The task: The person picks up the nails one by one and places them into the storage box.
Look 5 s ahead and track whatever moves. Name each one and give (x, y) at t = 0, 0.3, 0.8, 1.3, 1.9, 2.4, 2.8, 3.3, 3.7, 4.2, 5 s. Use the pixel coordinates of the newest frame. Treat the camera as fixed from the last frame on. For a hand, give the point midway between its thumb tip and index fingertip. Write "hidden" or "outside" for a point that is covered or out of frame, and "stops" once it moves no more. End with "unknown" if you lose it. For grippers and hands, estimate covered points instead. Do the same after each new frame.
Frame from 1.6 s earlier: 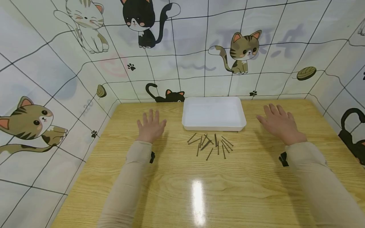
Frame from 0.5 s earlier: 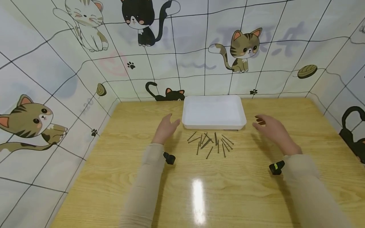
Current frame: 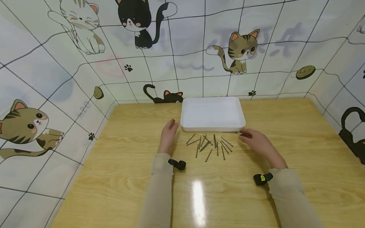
dark metal nail: (227, 142) (227, 142) (227, 142) (227, 142) (225, 141) (227, 141) (226, 137) (226, 126) (223, 117) (224, 113) (225, 118)
right hand: (242, 133) (238, 134) (235, 134) (234, 139) (231, 140) (231, 142) (229, 136) (226, 125) (225, 115) (226, 112) (230, 119)

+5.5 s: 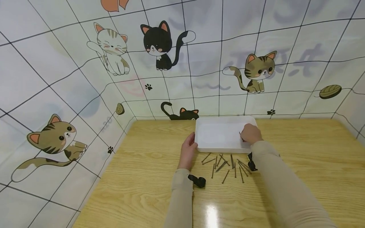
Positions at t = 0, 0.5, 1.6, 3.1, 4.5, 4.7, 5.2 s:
right hand: (248, 136) (247, 133) (246, 139) (245, 159) (246, 166) (246, 165) (247, 162)

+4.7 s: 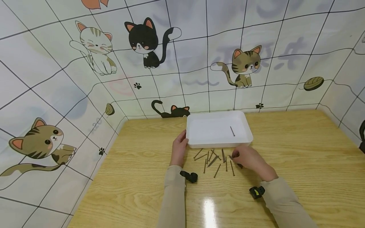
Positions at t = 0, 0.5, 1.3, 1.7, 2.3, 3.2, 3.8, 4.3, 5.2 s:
dark metal nail: (234, 159) (234, 157) (235, 154) (236, 151) (237, 141) (232, 129) (229, 121) (228, 127) (232, 126)
right hand: (236, 159) (237, 156) (236, 151) (236, 145) (238, 135) (234, 125) (231, 119) (230, 124) (233, 126)

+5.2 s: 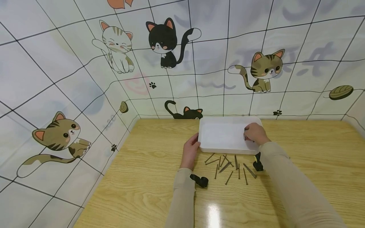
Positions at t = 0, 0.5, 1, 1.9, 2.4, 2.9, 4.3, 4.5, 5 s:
dark metal nail: (248, 132) (248, 131) hidden hidden hidden (257, 134) stops
right hand: (248, 132) (249, 132) (248, 131) (252, 129) (252, 133) (252, 141) (251, 155) (249, 158) (247, 162)

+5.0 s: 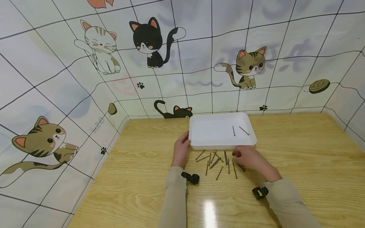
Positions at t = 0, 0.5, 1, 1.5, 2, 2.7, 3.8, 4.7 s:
dark metal nail: (239, 165) (238, 164) (239, 165) (239, 165) (239, 165) (238, 164) (231, 159) (233, 146)
right hand: (235, 158) (235, 161) (236, 161) (237, 162) (237, 160) (237, 157) (232, 155) (234, 138)

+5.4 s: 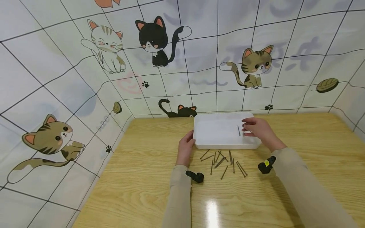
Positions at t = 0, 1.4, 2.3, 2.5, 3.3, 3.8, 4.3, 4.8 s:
dark metal nail: (244, 130) (245, 138) stops
right hand: (246, 124) (246, 133) (245, 131) (245, 131) (244, 132) (244, 137) (241, 143) (241, 148)

